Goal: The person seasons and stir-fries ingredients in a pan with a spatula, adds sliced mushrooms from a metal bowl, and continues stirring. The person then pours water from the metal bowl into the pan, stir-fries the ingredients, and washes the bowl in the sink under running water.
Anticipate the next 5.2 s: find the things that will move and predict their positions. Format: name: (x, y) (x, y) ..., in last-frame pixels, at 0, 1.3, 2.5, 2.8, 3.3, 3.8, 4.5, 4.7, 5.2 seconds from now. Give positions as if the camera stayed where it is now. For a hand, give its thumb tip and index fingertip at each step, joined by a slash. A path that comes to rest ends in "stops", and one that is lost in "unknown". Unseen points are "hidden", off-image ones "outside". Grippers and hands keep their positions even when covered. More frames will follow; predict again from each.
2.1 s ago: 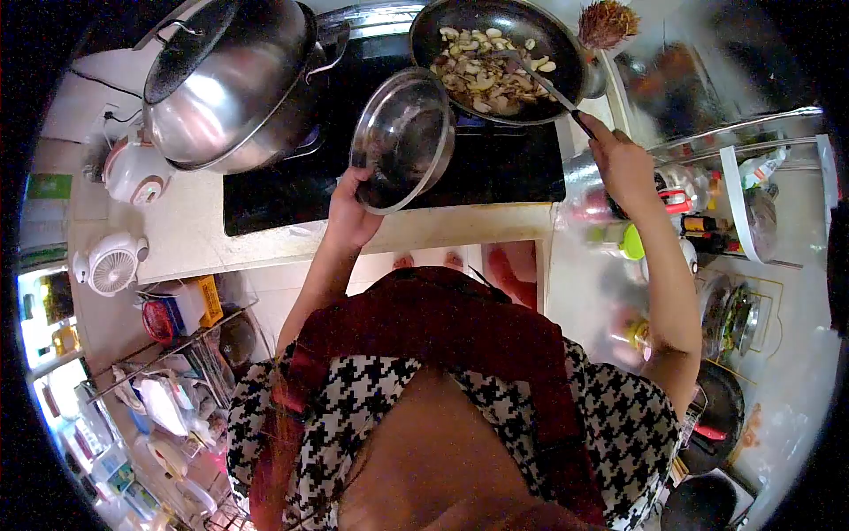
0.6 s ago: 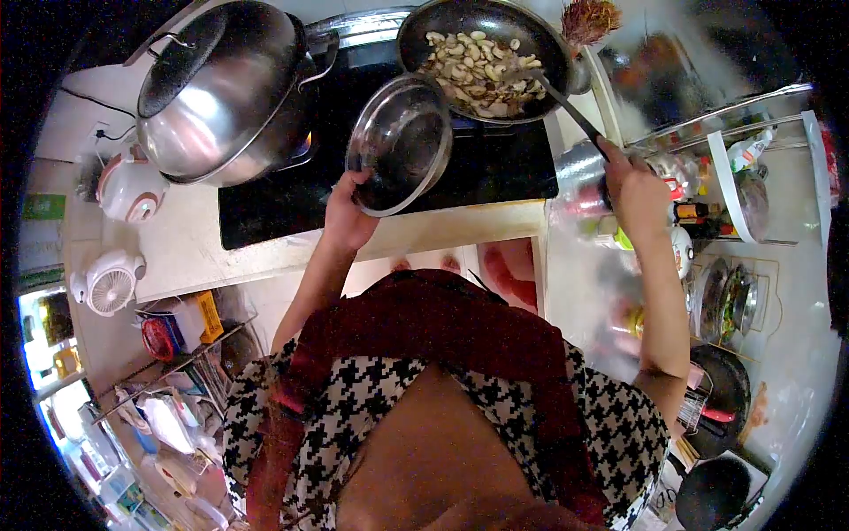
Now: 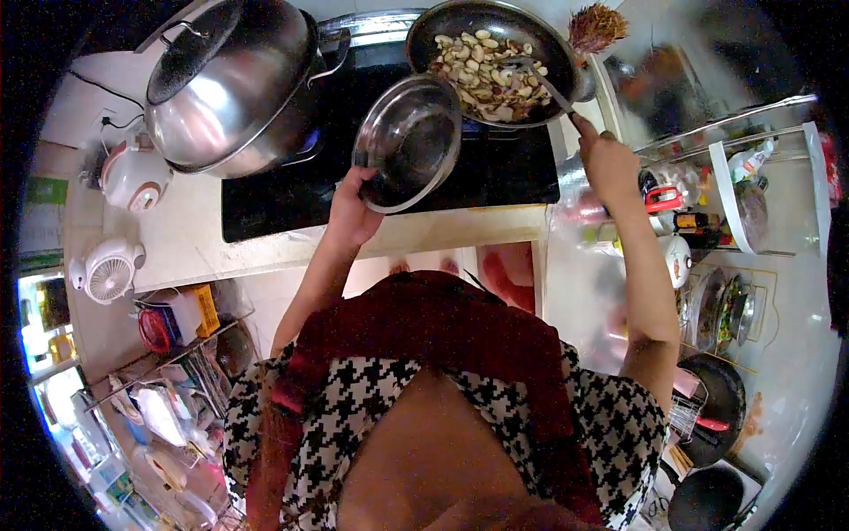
metal spatula with black handle: (552, 92) (544, 118) (565, 112) (568, 122) (576, 127) (563, 124) (564, 129) (571, 123) (542, 95)
right hand: (586, 142)/(579, 117) (586, 184)/(579, 156) (598, 164)/(591, 141) (608, 178)/(602, 153) (611, 180)/(608, 156) (599, 179)/(593, 154) (610, 186)/(603, 158) (620, 182)/(610, 153) (589, 153)/(581, 124)

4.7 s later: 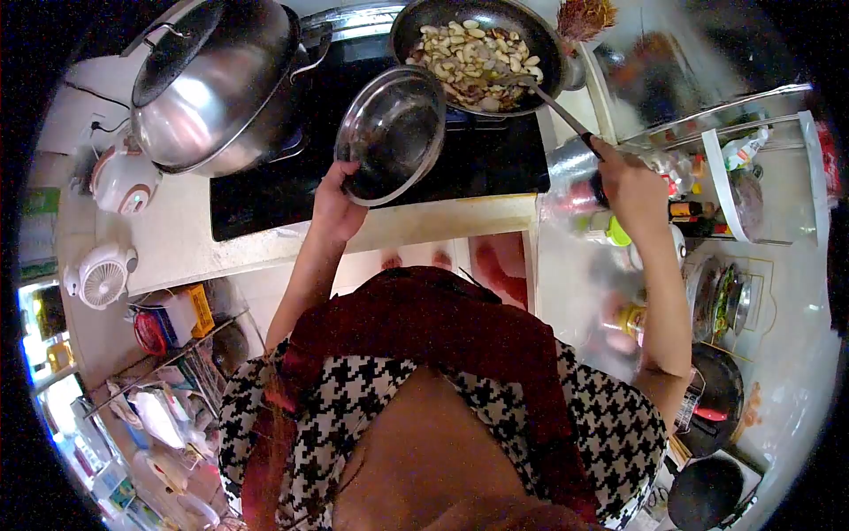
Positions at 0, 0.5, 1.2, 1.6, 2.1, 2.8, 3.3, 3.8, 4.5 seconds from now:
metal spatula with black handle: (558, 110) (528, 82) (516, 111) (535, 112) (555, 134) (547, 117) (569, 117) (563, 108) (573, 106)
right hand: (610, 169)/(599, 140) (578, 140)/(568, 110) (565, 167)/(552, 136) (590, 174)/(582, 146) (607, 196)/(598, 166) (596, 174)/(588, 147) (618, 179)/(613, 151) (611, 166)/(602, 138) (623, 167)/(612, 139)

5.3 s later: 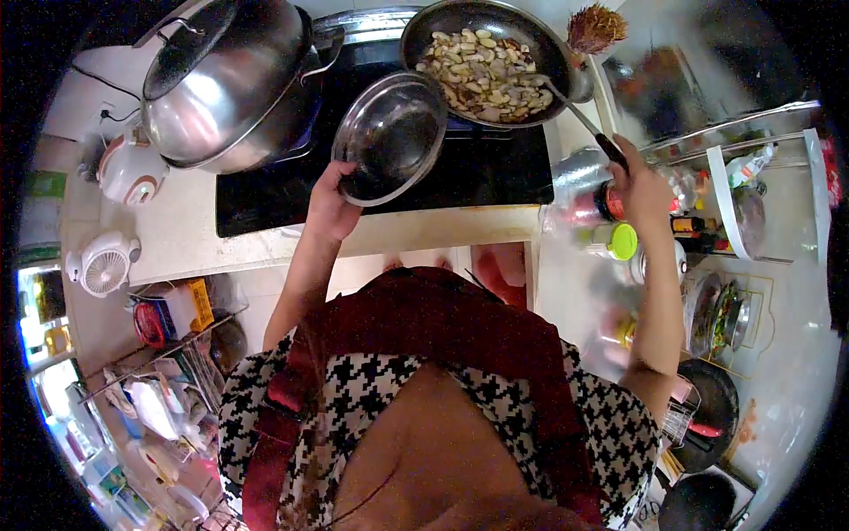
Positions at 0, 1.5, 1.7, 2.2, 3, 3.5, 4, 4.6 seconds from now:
metal spatula with black handle: (577, 113) (520, 106) (523, 94) (518, 78) (523, 81) (544, 109) (552, 98) (524, 113)
right hand: (613, 166)/(614, 142) (554, 157)/(555, 131) (558, 141)/(557, 117) (553, 123)/(551, 99) (551, 121)/(551, 98) (572, 154)/(569, 128) (578, 146)/(577, 123) (563, 163)/(559, 137)

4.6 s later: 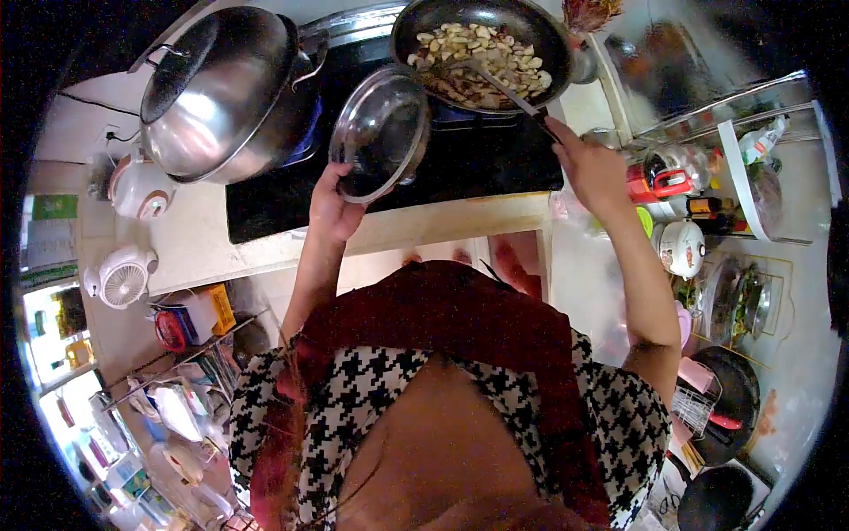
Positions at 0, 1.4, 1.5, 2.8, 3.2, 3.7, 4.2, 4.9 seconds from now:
stainless steel bowl: (379, 134) (380, 137) (383, 138) (507, 268) (527, 252) (580, 319) (549, 448) (565, 506)
metal spatula with black handle: (512, 97) (561, 101) (575, 112) (611, 258) (611, 258) hidden hidden hidden
sliced mushrooms and meat: (479, 65) (476, 68) (472, 68) (548, 150) stops
left hand: (345, 163)/(362, 147) (343, 166)/(356, 146) (344, 166)/(358, 145) (469, 252)/(479, 250) (499, 234)/(506, 239) (565, 288)/(576, 283) (554, 428)/(559, 428) (565, 500)/(570, 494)
right hand: (564, 146)/(557, 119) (605, 155)/(603, 130) (623, 173)/(619, 144) (601, 268)/(606, 260) (548, 285)/(551, 276) (550, 358)/(548, 355) (514, 429)/(524, 433) (528, 506)/(529, 503)

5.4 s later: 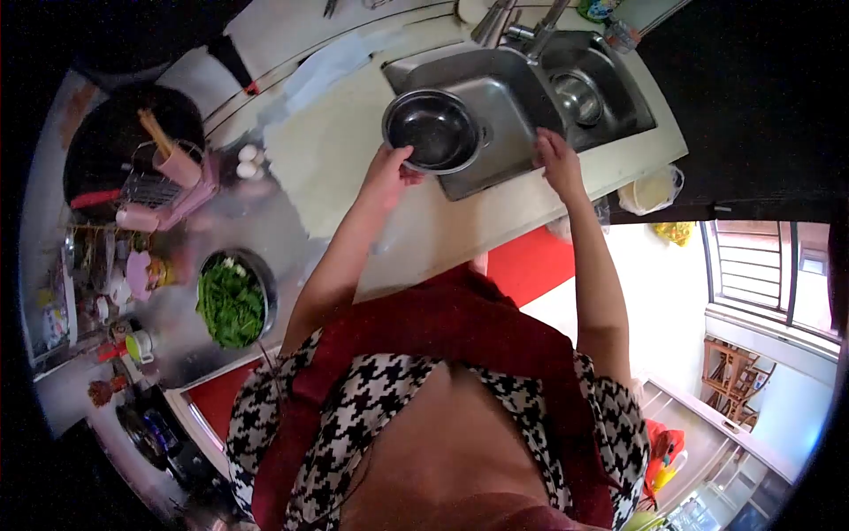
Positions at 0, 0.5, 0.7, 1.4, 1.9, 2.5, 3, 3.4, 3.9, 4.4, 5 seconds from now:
stainless steel bowl: (432, 131) (472, 82) (487, 71) (474, 59) (482, 74) (486, 71) (496, 86) (468, 65) (462, 91) (465, 93) (458, 88)
metal faucet lever: (519, 32) (534, 23) (531, 24) (521, 23) (521, 23) (521, 23) (521, 23) (521, 23) (521, 23) (525, 24) (529, 25)
slim metal utensil: hidden hidden hidden hidden hidden hidden hidden hidden outside outside (502, 13)
left hand: (408, 148)/(409, 142) (458, 92)/(456, 93) (467, 75)/(466, 79) (468, 72)/(459, 47) (464, 71)/(454, 59) (462, 75)/(455, 65) (469, 92)/(464, 74) (447, 92)/(444, 63) (453, 109)/(449, 104) (458, 112)/(453, 108) (450, 109)/(432, 93)
right hand: (539, 139)/(538, 133) (500, 18)/(515, 8) (498, 23)/(508, 6) (470, 52)/(472, 43) (498, 72)/(489, 71) (502, 81)/(500, 81) (504, 92)/(513, 92) (488, 19)/(481, 10) outside outside (500, 18)/(506, 11)

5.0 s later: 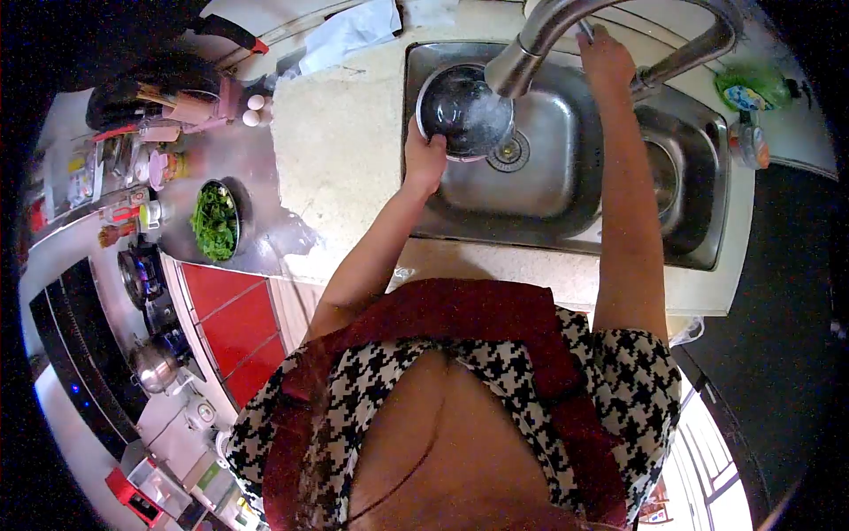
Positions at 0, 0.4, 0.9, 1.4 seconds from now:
stainless steel bowl: (466, 113) (450, 98) (425, 96) (372, 123)
slim metal utensil: (586, 31) (600, 27) (629, 51) (544, 126)
left hand: (439, 138)/(429, 110) (424, 133)/(409, 99) (404, 139)/(383, 107) (359, 155)/(364, 141)
right hand: (579, 37)/(596, 29) (592, 36)/(608, 38) (607, 41)/(630, 52) (526, 114)/(530, 119)

